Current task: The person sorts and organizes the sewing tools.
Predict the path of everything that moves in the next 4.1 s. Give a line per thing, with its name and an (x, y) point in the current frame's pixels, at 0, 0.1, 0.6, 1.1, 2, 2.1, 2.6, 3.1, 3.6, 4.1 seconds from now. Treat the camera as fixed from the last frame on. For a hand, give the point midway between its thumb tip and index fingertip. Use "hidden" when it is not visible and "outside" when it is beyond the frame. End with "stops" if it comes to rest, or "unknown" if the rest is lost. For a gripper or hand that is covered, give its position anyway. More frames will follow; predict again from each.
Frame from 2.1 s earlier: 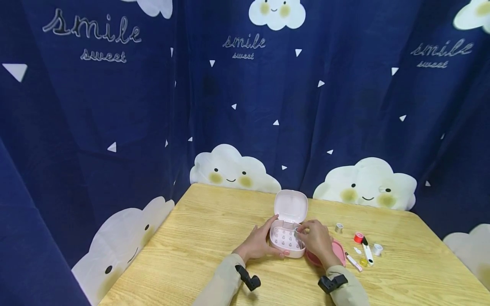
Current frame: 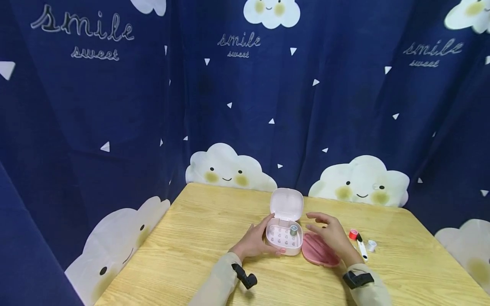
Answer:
beige thread spool: (334, 225) (334, 225) (334, 225) (334, 225) (334, 225) (334, 225) (334, 225) (332, 223) (330, 220) (327, 215)
right hand: (309, 219) (311, 218) (326, 211) (333, 212) (333, 220) (333, 220) (332, 223) (330, 220) (329, 217) (325, 211)

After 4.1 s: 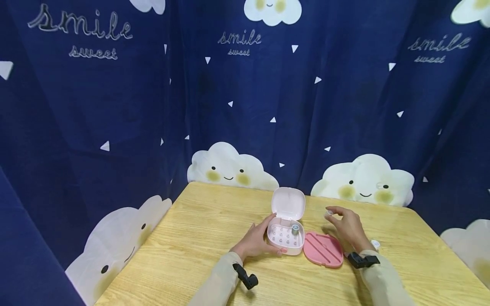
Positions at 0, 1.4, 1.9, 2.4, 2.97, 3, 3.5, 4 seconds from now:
beige thread spool: (328, 214) (315, 209) (306, 212) (299, 214) (298, 216) stops
right hand: (327, 211) (315, 208) (306, 211) (299, 215) (298, 216) stops

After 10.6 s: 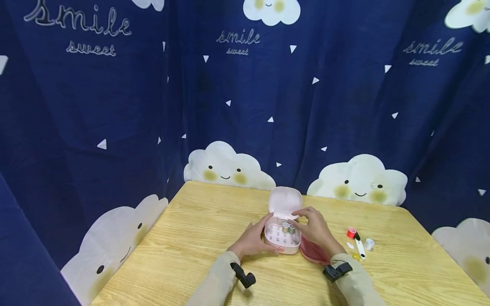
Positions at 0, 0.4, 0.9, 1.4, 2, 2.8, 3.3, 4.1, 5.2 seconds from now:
right hand: (294, 219) (299, 218) (305, 217) (310, 216) (326, 213) (344, 221) (350, 226) (352, 231) (351, 230)

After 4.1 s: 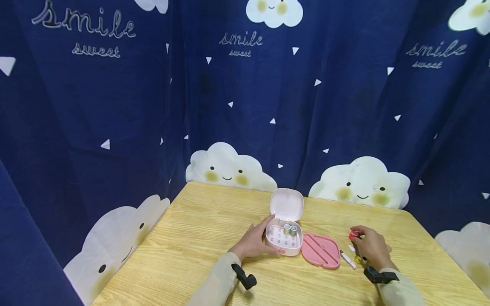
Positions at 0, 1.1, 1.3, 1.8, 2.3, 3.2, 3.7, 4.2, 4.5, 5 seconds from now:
red thread spool: (353, 235) (352, 235) (353, 234) (347, 228) (337, 223) (324, 221) (314, 219) (303, 220) (295, 221) (286, 221)
right hand: (354, 233) (353, 232) (354, 232) (348, 226) (338, 221) (324, 218) (316, 217) (305, 218) (298, 220) (288, 221)

